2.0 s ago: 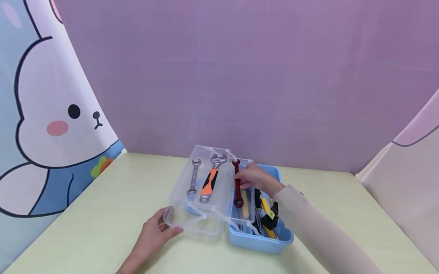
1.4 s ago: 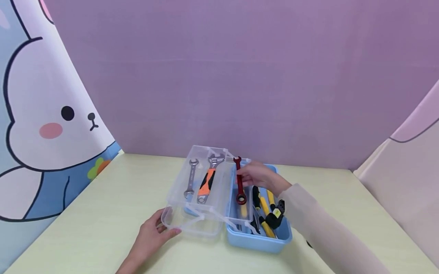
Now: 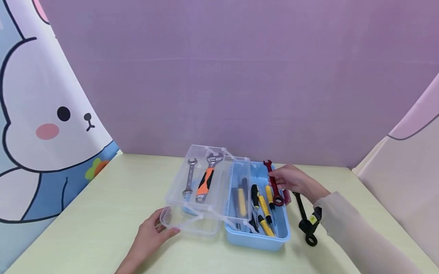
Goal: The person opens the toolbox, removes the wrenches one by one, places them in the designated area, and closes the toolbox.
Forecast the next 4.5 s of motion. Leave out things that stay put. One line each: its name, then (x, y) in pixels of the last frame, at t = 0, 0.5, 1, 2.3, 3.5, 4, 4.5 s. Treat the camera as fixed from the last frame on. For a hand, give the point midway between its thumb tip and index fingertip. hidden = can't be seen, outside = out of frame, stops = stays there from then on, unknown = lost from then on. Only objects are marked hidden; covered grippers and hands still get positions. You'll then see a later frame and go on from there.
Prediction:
red combination wrench: (273, 183) (285, 188) (301, 193) (320, 213) stops
right hand: (266, 177) (277, 182) (294, 187) (312, 207) (316, 211) (319, 213) (320, 211)

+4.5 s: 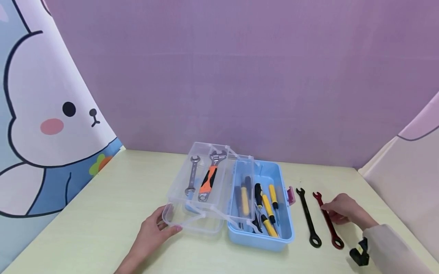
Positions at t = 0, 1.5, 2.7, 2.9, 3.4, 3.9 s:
right hand: (325, 212) (287, 175) (249, 169) (244, 168) (232, 166) (225, 167)

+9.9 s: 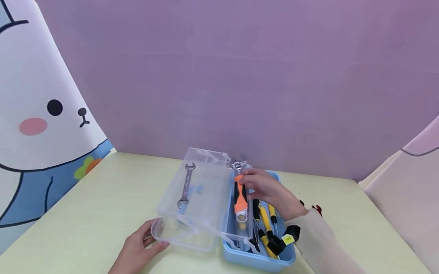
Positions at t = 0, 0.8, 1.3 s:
orange-handled adjustable wrench: (240, 191) (270, 201) hidden
right hand: (237, 181) (266, 186) unknown

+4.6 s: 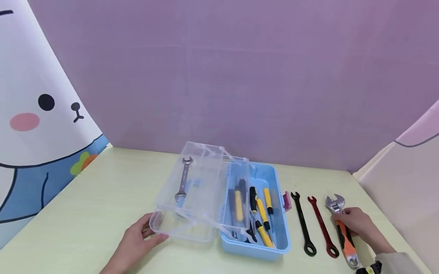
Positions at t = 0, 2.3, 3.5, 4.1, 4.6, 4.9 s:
orange-handled adjustable wrench: (344, 231) (343, 242) (343, 242) (343, 242) hidden hidden

